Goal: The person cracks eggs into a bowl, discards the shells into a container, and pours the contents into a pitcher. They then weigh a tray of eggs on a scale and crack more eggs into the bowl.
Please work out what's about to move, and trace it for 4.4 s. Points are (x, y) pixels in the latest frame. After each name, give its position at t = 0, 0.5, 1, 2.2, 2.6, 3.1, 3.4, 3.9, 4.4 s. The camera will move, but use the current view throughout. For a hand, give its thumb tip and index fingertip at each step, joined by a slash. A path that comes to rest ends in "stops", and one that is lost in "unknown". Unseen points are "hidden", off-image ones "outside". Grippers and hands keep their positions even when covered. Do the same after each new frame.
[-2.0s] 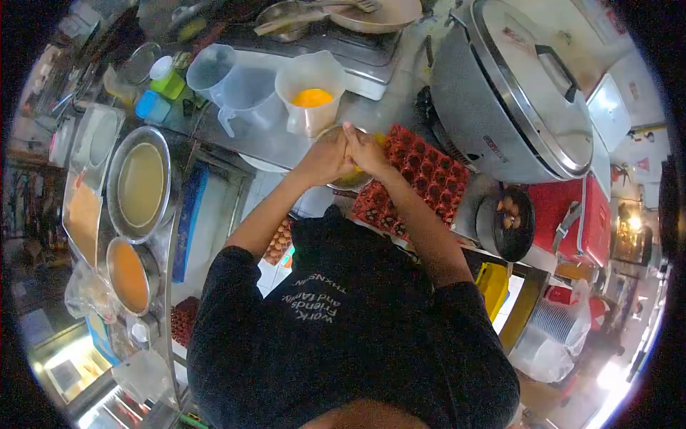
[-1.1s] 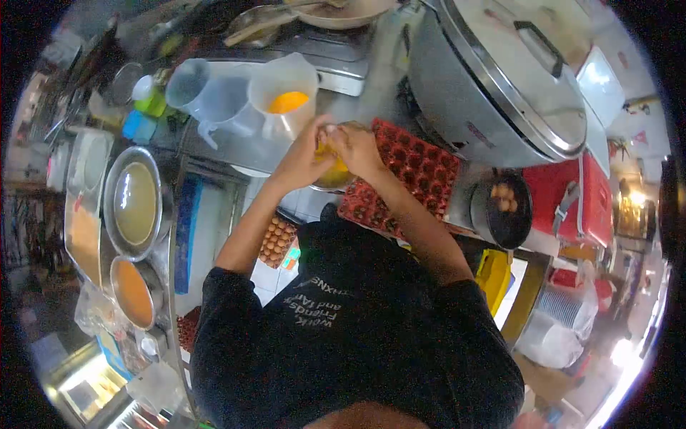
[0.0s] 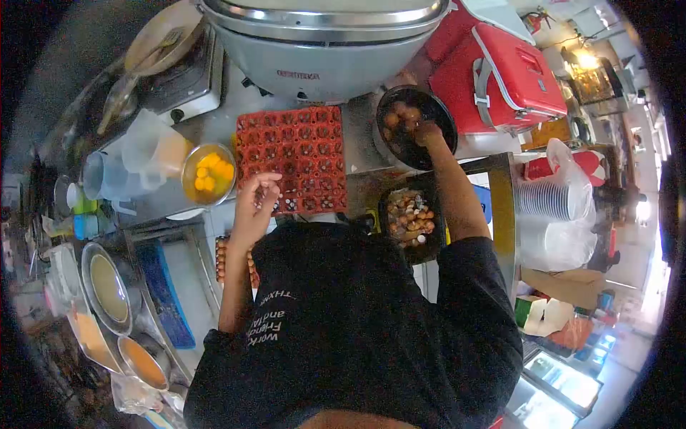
brown egg: (421, 135) (425, 129) (390, 151) (191, 170) (251, 161) hidden hidden hidden hidden
brown egg: hidden hidden hidden hidden hidden hidden hidden (393, 125) (342, 154)
left hand: (277, 189)/(278, 180) (277, 186)/(278, 177) (259, 183)/(260, 178) (187, 178)/(183, 164) (187, 163)/(175, 133) (261, 170)/(263, 162) (280, 184)/(281, 172) (192, 193)/(194, 187) (246, 182)/(245, 169)
right hand: (414, 129)/(418, 117) (430, 113)/(419, 122) (387, 152)/(397, 136) (186, 166)/(204, 155) (240, 166)/(247, 147) (437, 148)/(441, 145) (408, 135)/(413, 126) (407, 120)/(395, 115) (336, 162)/(342, 140)

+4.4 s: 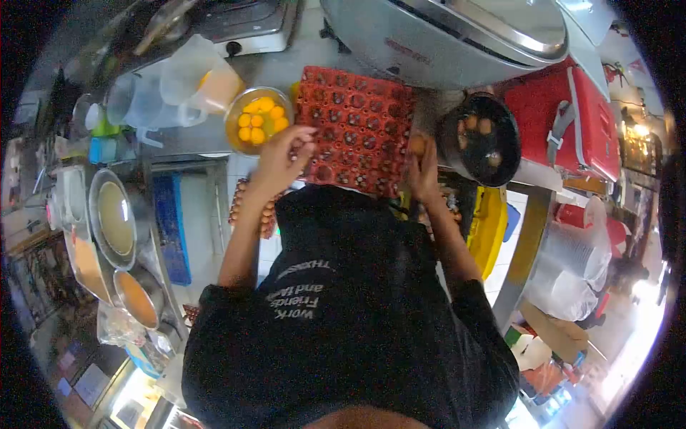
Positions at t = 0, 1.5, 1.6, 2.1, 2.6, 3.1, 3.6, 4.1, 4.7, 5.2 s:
small steel bowl: (259, 120) (261, 118) (261, 118) (256, 84) (216, 46) (181, 50) (209, 56) (257, 129) (261, 120) (261, 120)
brown egg: hidden hidden hidden hidden hidden hidden hidden hidden (499, 135) (421, 162)
left hand: (311, 147)/(312, 131) (252, 135)/(262, 134) (247, 136)/(261, 137) (231, 117)/(248, 117) (203, 83)/(215, 83) (184, 83)/(186, 89) (192, 96)/(211, 94) (242, 150)/(251, 154) (230, 146)/(219, 148) (270, 148)/(263, 135)
right hand: (410, 152)/(420, 131) (440, 235)/(451, 230) (446, 235)/(457, 231) (371, 182)/(379, 168) (393, 182)/(400, 170) (435, 191)/(443, 182) (502, 166)/(510, 161) (479, 120)/(480, 117) (495, 133)/(513, 131) (416, 163)/(423, 154)

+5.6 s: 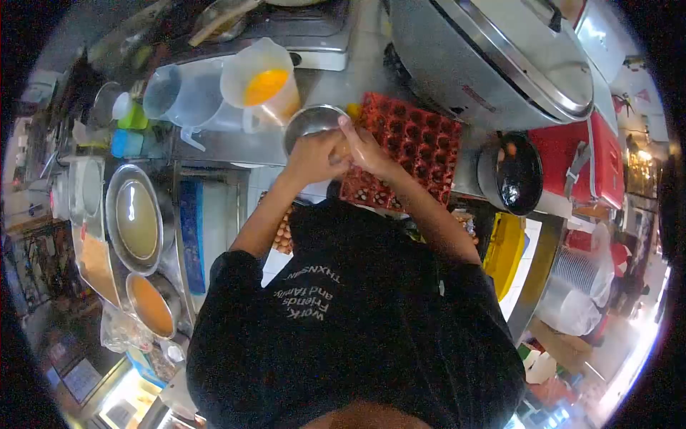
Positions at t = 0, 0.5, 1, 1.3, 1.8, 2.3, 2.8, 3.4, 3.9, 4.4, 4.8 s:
brown egg: (344, 150) (312, 138) (496, 217) hidden hidden hidden hidden hidden hidden hidden hidden
brown egg: hidden hidden (520, 195) (520, 195) (520, 180) (482, 196) (380, 160) (312, 126) hidden hidden hidden
left hand: (350, 159)/(346, 132) (309, 145)/(305, 128) (353, 151)/(357, 133) (405, 168)/(411, 156) (409, 183)/(411, 177) (385, 185)/(387, 176) (375, 177)/(378, 151) (309, 139)/(313, 125) (407, 165)/(412, 151) (543, 230)/(549, 221) (478, 220)/(485, 209)
right hand: (346, 118)/(334, 137) (296, 121)/(321, 131) (487, 207)/(499, 203) (520, 238)/(536, 240) (516, 176)/(518, 172) (478, 200)/(487, 185) (384, 146)/(374, 142) (296, 119)/(312, 121) (471, 219)/(475, 215) (538, 246)/(550, 244) (496, 163)/(505, 150)

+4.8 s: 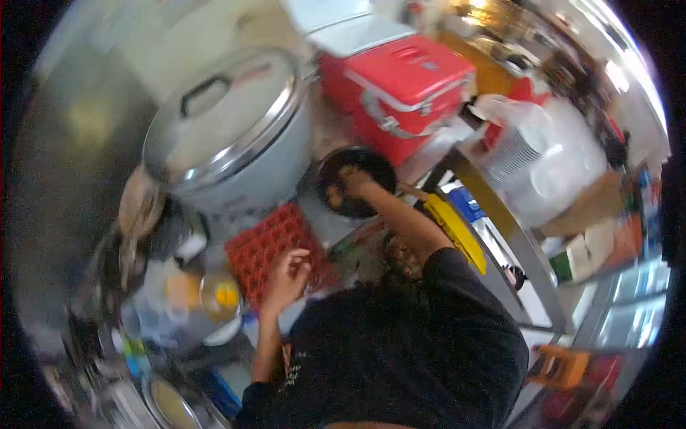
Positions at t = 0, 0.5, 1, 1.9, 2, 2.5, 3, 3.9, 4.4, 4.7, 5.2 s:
brown egg: hidden (346, 175) (340, 203) (209, 298) (209, 299) (249, 257) hidden hidden hidden hidden hidden
brown egg: hidden hidden hidden hidden hidden hidden (331, 194) (372, 176) (331, 240) (256, 263) (210, 297)
left hand: (306, 267)/(306, 254) (246, 319)/(244, 314) (238, 304)/(237, 297) (212, 301)/(199, 288) (210, 304)/(201, 292) (212, 297)/(203, 287) (279, 274)/(279, 264) (269, 290)/(267, 280) (282, 279)/(280, 267) (263, 271)/(253, 255) (209, 300)/(203, 291)
right hand: (344, 191)/(342, 174) (344, 175)/(342, 164) (334, 208)/(340, 190) (195, 288)/(217, 298) (197, 293)/(219, 296) (245, 263)/(243, 252) (363, 202)/(371, 186) (370, 179)/(379, 165) (329, 244)/(328, 230) (245, 243)/(259, 262) (199, 293)/(215, 288)

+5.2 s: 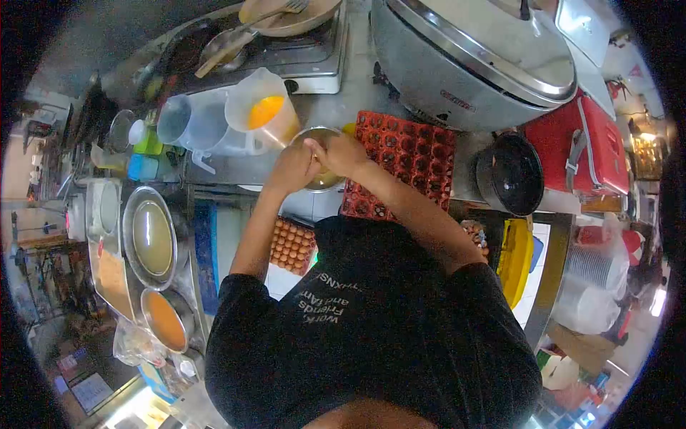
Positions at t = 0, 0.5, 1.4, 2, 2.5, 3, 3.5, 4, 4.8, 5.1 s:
empty red egg tray: (401, 166) (401, 166) (401, 166) (401, 166) (401, 166) (401, 166) (401, 166) (401, 166) (405, 187) (402, 238)
brown egg: (315, 154) (483, 196) hidden hidden hidden hidden hidden hidden hidden hidden
brown egg: (494, 162) (494, 162) (506, 156) (468, 194) (373, 163) (304, 151) (294, 133) (465, 199) hidden hidden
left hand: (317, 160)/(315, 144) (386, 176)/(392, 161) (436, 211)/(442, 199) (392, 200)/(396, 188) (362, 173)/(360, 152) (305, 163)/(299, 144) (291, 145)/(288, 120) (332, 179)/(326, 161) (377, 242)/(368, 231) (375, 300)/(370, 290)
right hand: (309, 142)/(323, 148) (478, 192)/(480, 184) (503, 161)/(509, 147) (461, 201)/(466, 184) (375, 143)/(358, 154) (291, 140)/(314, 158) (281, 134)/(299, 135) (458, 194)/(460, 179) (457, 220)/(456, 206) (447, 281)/(456, 264)

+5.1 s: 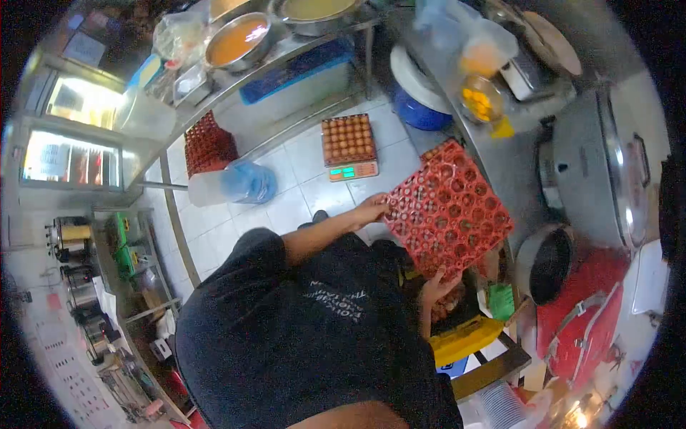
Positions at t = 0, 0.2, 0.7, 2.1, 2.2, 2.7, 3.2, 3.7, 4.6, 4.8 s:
empty red egg tray: (446, 210) (381, 199) (297, 166) (292, 148) stops
red tray full of eggs: (348, 139) (348, 139) (348, 139) (348, 139) (348, 139) (349, 138) (348, 135) (368, 133) (500, 205) (505, 189)
left hand: (391, 208)/(395, 201) (326, 209)/(328, 205) (262, 184)/(263, 183) (319, 154)/(315, 151) (325, 138)/(322, 139) (334, 141)/(329, 143) (332, 141)/(325, 140) (336, 139)/(322, 140) (482, 176)/(469, 164) (497, 164)/(484, 152)
right hand: (443, 268)/(458, 269) (388, 240)/(409, 236) (309, 168)/(320, 161) (388, 171)/(399, 171) (375, 150)/(385, 148) (364, 139)/(369, 138) (365, 136)/(374, 137) (395, 143)/(407, 149) (516, 236)/(514, 243) (514, 222)/(514, 231)

